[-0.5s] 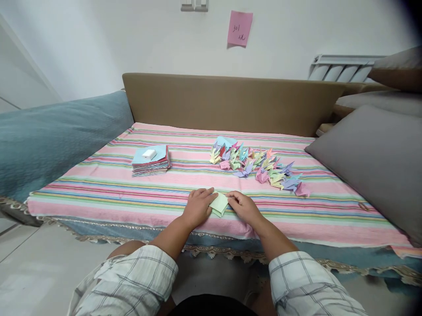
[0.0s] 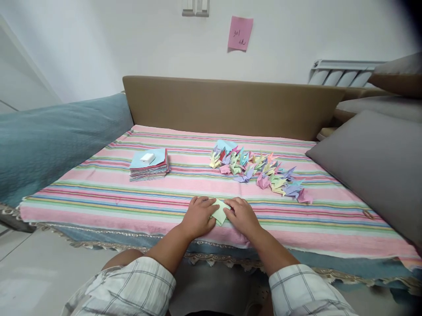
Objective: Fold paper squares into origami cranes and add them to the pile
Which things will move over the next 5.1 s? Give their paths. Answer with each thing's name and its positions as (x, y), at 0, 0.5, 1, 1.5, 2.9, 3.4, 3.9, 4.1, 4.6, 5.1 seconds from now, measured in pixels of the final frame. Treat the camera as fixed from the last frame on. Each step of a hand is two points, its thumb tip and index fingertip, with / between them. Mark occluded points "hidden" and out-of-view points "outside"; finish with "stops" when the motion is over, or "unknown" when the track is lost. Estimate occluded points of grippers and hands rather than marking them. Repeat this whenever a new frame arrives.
light green origami paper: (220, 211) (220, 211) (218, 206) (214, 206) (214, 206) (213, 207) (213, 206) (212, 206) (212, 206) (211, 203)
left hand: (211, 218)/(221, 207) (217, 229)/(221, 219) (208, 206)/(212, 206) (202, 200)/(207, 198) (207, 207)/(210, 203) (210, 209)/(211, 203) (210, 209)/(212, 200) (211, 209)/(212, 205) (218, 222)/(213, 207) (216, 217)/(215, 212)

